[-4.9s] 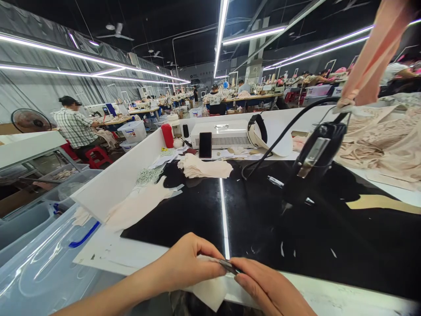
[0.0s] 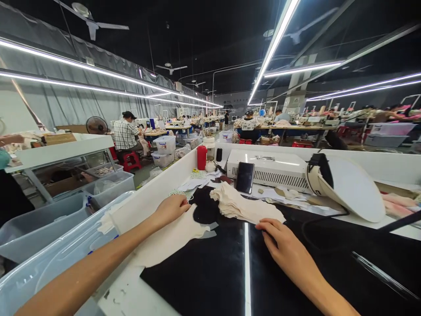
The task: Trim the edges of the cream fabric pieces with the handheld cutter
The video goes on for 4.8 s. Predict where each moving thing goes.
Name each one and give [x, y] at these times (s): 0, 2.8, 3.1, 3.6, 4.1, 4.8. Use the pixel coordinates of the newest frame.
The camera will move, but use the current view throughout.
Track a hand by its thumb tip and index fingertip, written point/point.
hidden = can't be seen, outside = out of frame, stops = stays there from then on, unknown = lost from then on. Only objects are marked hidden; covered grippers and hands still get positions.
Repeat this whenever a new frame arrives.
black handheld electric cutter: outside outside outside [366, 244] [345, 235] [349, 236]
cream fabric piece: [249, 207] outside outside outside outside outside
left hand: [193, 206]/[189, 205] outside outside outside outside outside
right hand: [264, 231]/[255, 229] outside outside [330, 243]/[342, 229] [323, 241]/[327, 225] [322, 242]/[327, 231]

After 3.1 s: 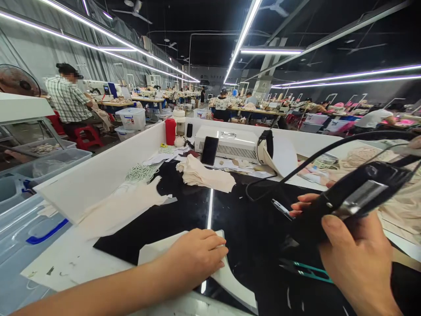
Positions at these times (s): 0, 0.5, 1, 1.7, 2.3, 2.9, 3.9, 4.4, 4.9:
black handheld electric cutter: [349, 202] [283, 190] [277, 188] [274, 188] [273, 188] [267, 190] stops
cream fabric piece: [214, 262] [210, 263] [205, 263] [199, 260] [199, 259] [197, 260] stops
left hand: [223, 263]/[227, 256] [229, 270]/[227, 253] [231, 269]/[227, 252] [227, 262]/[226, 250] [223, 260]/[224, 251] [220, 263]/[214, 266] [220, 265]/[223, 251] stops
right hand: [316, 207]/[323, 197] [256, 191]/[266, 181] [251, 191]/[257, 180] [251, 191]/[256, 184] [251, 191]/[255, 181] [249, 192]/[252, 180] stops

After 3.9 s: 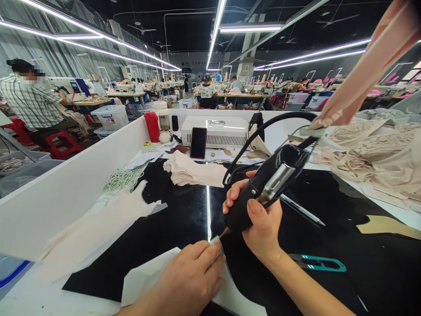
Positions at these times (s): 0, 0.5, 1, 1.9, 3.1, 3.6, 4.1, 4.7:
black handheld electric cutter: [266, 186] [268, 185] [267, 185] [263, 188] [258, 190] [259, 192] [272, 186] [352, 230]
cream fabric piece: [196, 274] [195, 276] [195, 276] [189, 276] [187, 277] [188, 277] [189, 274] [170, 263]
left hand: [224, 275]/[225, 257] [226, 277]/[224, 257] [225, 274]/[223, 256] [227, 274]/[224, 256] [227, 275]/[222, 258] [228, 275]/[221, 256] [223, 270]/[223, 261] [235, 288]/[237, 275]
right hand: [246, 196]/[248, 177] [247, 194]/[250, 176] [245, 195]/[248, 179] [238, 198]/[245, 180] [234, 201]/[239, 182] [231, 200]/[238, 186] [241, 202]/[252, 183] [295, 240]/[304, 208]

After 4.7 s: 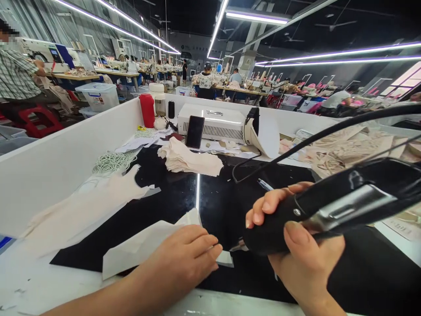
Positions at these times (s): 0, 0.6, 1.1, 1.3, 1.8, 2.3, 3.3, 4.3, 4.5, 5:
black handheld electric cutter: [329, 207] [331, 216] [333, 215] [336, 215] [330, 212] [329, 213] [331, 220] [318, 215] [322, 213] [325, 215]
cream fabric piece: [161, 241] [161, 242] [161, 241] [160, 240] [160, 241] [161, 241] [162, 232] [157, 238] stops
left hand: [220, 261]/[222, 251] [227, 286]/[225, 260] [220, 287]/[224, 257] [219, 286]/[222, 256] [220, 287]/[223, 256] [223, 285]/[224, 256] [212, 250]/[216, 249] [212, 253]/[209, 265] [216, 257]/[215, 267] [213, 254]/[210, 264]
right hand: [280, 216]/[290, 191] [281, 226]/[292, 201] [280, 223]/[289, 198] [285, 221]/[293, 197] [282, 221]/[292, 199] [276, 217]/[290, 198] [287, 226]/[295, 202] [278, 218]/[290, 193] [274, 219]/[284, 193] [275, 220]/[286, 195]

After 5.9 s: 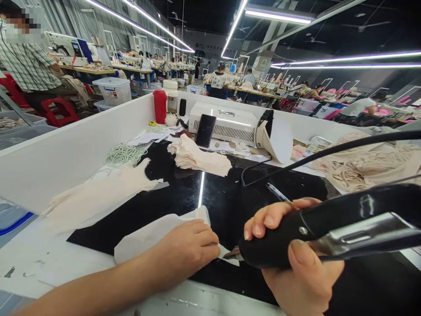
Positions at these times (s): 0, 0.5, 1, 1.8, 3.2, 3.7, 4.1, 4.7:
black handheld electric cutter: [335, 228] [344, 237] [345, 223] [292, 186] [256, 181] [269, 181] [266, 180] [271, 188]
cream fabric piece: [165, 227] [166, 227] [167, 225] [197, 246] [186, 250] [183, 249] stops
left hand: [218, 252]/[220, 257] [216, 249]/[212, 259] [217, 248]/[220, 243] [203, 226]/[213, 224] [199, 240]/[220, 219] [198, 241]/[204, 226] [199, 241]/[205, 226] [198, 242]/[209, 225]
right hand: [293, 233]/[301, 206] [304, 235]/[312, 207] [291, 223]/[304, 202] [262, 185]/[275, 183] [229, 189]/[244, 185] [247, 183]/[257, 181] [240, 186]/[252, 184] [239, 193]/[253, 190]

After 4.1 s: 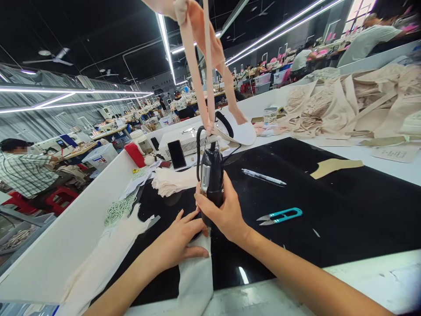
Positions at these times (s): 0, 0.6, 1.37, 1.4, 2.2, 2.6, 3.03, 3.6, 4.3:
black handheld electric cutter: [211, 180] [216, 184] [213, 186] [213, 186] [211, 189] [212, 191] [216, 189] [224, 186] [238, 202]
cream fabric piece: [196, 273] [196, 274] [195, 274] [195, 275] [195, 277] [196, 278] [195, 277] [199, 254] [205, 258]
left hand: [208, 257]/[208, 240] [208, 259]/[211, 237] [204, 256]/[210, 238] [204, 257]/[211, 239] [206, 259]/[211, 243] [204, 258]/[214, 238] [200, 249]/[203, 244] [189, 264]/[204, 267] [201, 235]/[210, 233]
right hand: [194, 195]/[204, 187] [195, 201]/[207, 192] [193, 203]/[205, 194] [193, 203]/[205, 194] [191, 204]/[202, 196] [191, 208]/[203, 195] [195, 202]/[207, 193] [201, 198]/[211, 186] [218, 212]/[224, 194]

